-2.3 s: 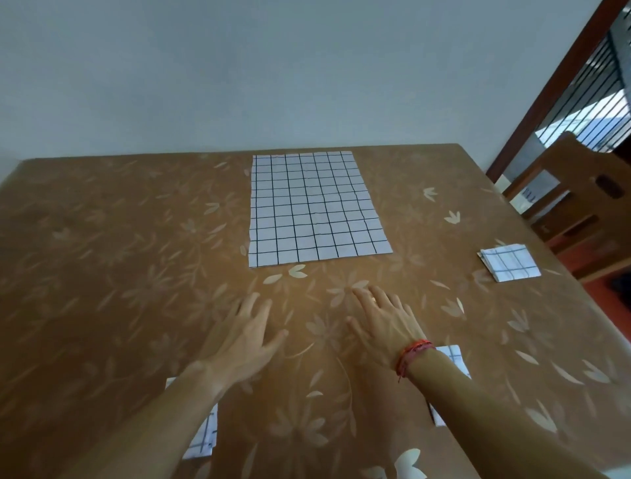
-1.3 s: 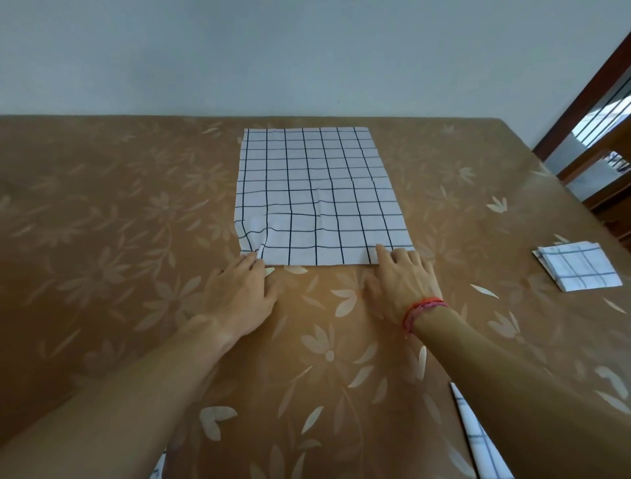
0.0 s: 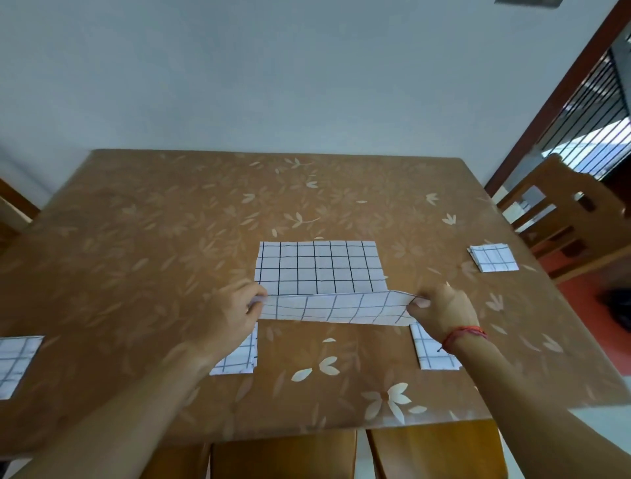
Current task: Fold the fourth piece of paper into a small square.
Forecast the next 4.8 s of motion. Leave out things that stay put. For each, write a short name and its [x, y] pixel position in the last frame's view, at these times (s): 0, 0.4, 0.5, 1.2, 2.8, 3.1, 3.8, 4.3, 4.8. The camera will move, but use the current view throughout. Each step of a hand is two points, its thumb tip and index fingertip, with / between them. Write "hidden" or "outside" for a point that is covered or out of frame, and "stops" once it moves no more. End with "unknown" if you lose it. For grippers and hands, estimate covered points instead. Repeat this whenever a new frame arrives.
white grid-patterned paper: [323, 286] [336, 287] [328, 284] [328, 277] [325, 255] [325, 255] [327, 254] [327, 252] [337, 248]
left hand: [257, 303]/[264, 301] [268, 285]/[273, 262] [287, 292]/[291, 268] [335, 340]/[331, 314] [282, 299]/[276, 280] [283, 298]/[277, 279] [330, 299]/[330, 276] [330, 299]/[330, 276] [333, 296]/[328, 268]
right hand: [417, 304]/[415, 309] [399, 270]/[399, 273] [394, 261]/[394, 265] [377, 256]/[387, 244] [330, 307]/[353, 290] [346, 305]/[371, 292] [386, 261]/[388, 270] [374, 251]/[379, 263] [386, 256]/[387, 261]

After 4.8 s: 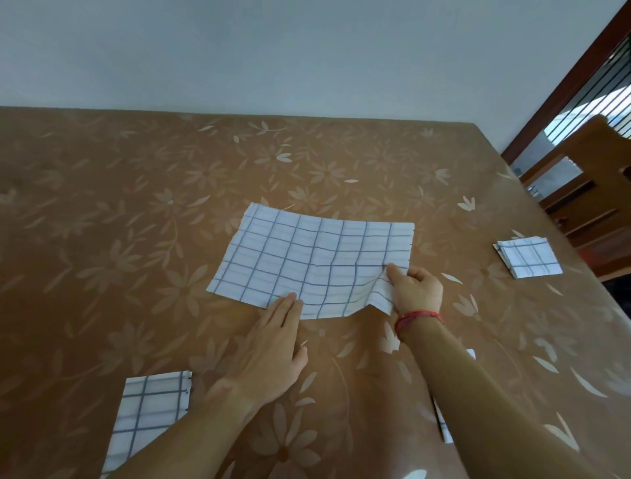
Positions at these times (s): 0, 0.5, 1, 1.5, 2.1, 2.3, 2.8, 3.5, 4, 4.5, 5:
white grid-patterned paper: [315, 264] [302, 274] [306, 320] [293, 300] [300, 283] [294, 284] [295, 282] [296, 281] [294, 283] [295, 282] [298, 280]
left hand: [311, 333]/[303, 287] [281, 337]/[298, 303] [249, 362]/[279, 326] [251, 344]/[259, 328] [256, 320]/[257, 296] [289, 362]/[292, 337] [292, 362]/[288, 331] [264, 361]/[259, 330] [261, 363]/[261, 313] stops
right hand: [390, 265]/[392, 273] [332, 341]/[343, 324] [392, 346]/[382, 341] [365, 330]/[374, 335] [347, 274]/[354, 268] [343, 278]/[353, 259] [303, 337]/[310, 309] [272, 351]/[282, 319] [326, 346]/[344, 308] [355, 266]/[354, 275] [329, 261]/[338, 268]

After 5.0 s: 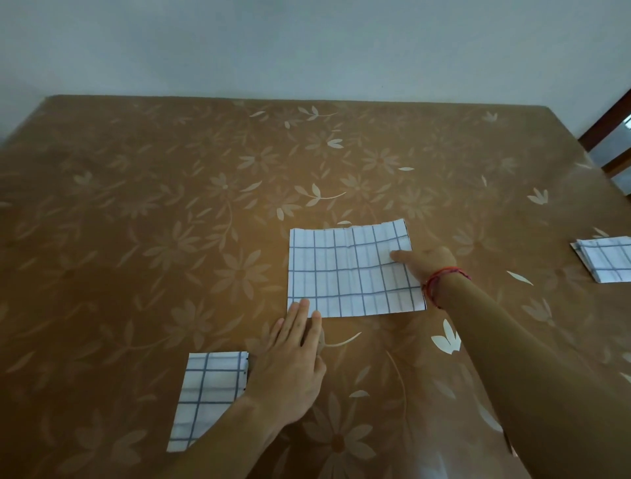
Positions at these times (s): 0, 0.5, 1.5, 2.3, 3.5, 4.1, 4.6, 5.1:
white grid-patterned paper: [353, 270] [362, 273] [351, 306] [349, 318] [357, 300] [343, 304] stops
left hand: [319, 348]/[316, 302] [318, 338]/[315, 291] [308, 351]/[329, 303] [284, 369]/[299, 347] [303, 309]/[299, 285] [301, 314]/[304, 275] stops
right hand: [385, 252]/[393, 260] [403, 266]/[413, 270] [412, 373]/[433, 345] [396, 351]/[400, 356] [313, 307]/[316, 273] [339, 311]/[354, 273] [361, 313]/[376, 275] [365, 296]/[363, 273]

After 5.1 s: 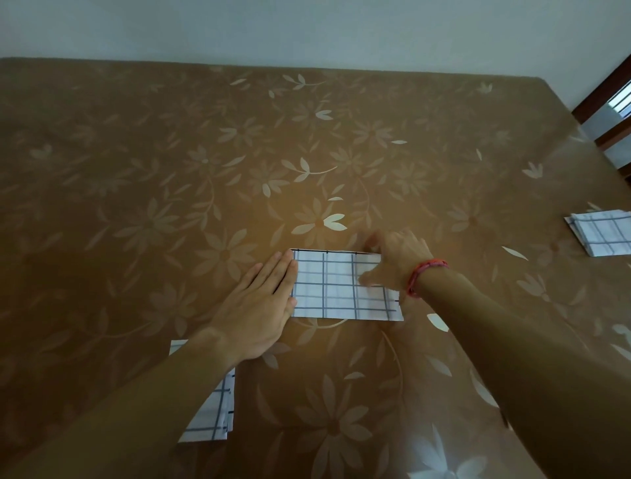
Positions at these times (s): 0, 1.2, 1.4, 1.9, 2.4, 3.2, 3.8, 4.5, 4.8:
white grid-patterned paper: [341, 284] [346, 300] [343, 308] [333, 328] [331, 310] [327, 300] [342, 283] [329, 300] [327, 306]
left hand: [293, 296]/[295, 255] [331, 340]/[324, 302] [308, 350]/[318, 314] [303, 376]/[312, 335] [304, 337]/[303, 323] [295, 308]/[301, 274] [291, 313]/[296, 282] [303, 302]/[313, 269] [301, 298]/[318, 259]
right hand: [358, 275]/[356, 252] [372, 324]/[371, 320] [369, 332]/[372, 330] [370, 379]/[365, 345] [360, 338]/[360, 329] [346, 296]/[345, 258] [307, 306]/[311, 270] [340, 306]/[346, 263] [338, 312]/[332, 259]

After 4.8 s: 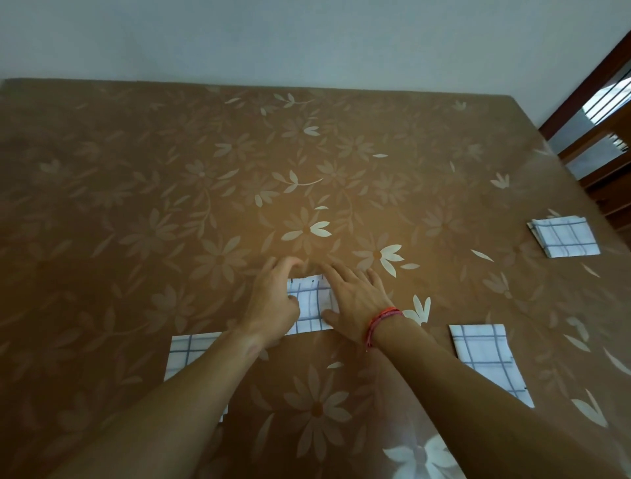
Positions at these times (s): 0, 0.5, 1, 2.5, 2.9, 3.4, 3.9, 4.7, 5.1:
white grid-patterned paper: [312, 303] [320, 307] [294, 411] hidden hidden hidden hidden hidden outside
left hand: [289, 296]/[304, 261] [305, 288]/[303, 259] [231, 419]/[244, 404] unknown
right hand: [322, 309]/[317, 262] [332, 293]/[329, 293] [341, 411]/[342, 405] unknown

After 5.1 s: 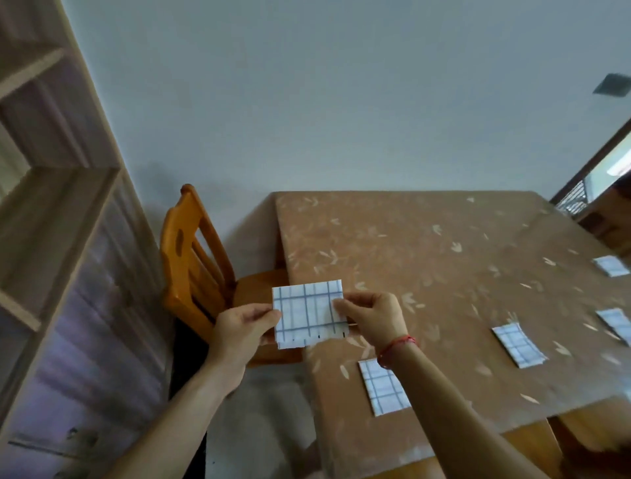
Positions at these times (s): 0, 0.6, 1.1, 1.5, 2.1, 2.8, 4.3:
white grid-patterned paper: [310, 313] [350, 255] [343, 234] [335, 230] [333, 230] [339, 226] [333, 227]
left hand: [277, 312]/[278, 307] [327, 254]/[329, 251] [325, 233]/[325, 231] [320, 231]/[319, 227] [318, 229]/[317, 228] [324, 233]/[325, 225] [313, 221]/[317, 220]
right hand: [334, 302]/[335, 303] [368, 250]/[368, 246] [358, 231]/[357, 229] [350, 226]/[347, 225] [349, 226]/[346, 224] [326, 229]/[324, 221] [347, 220]/[343, 226]

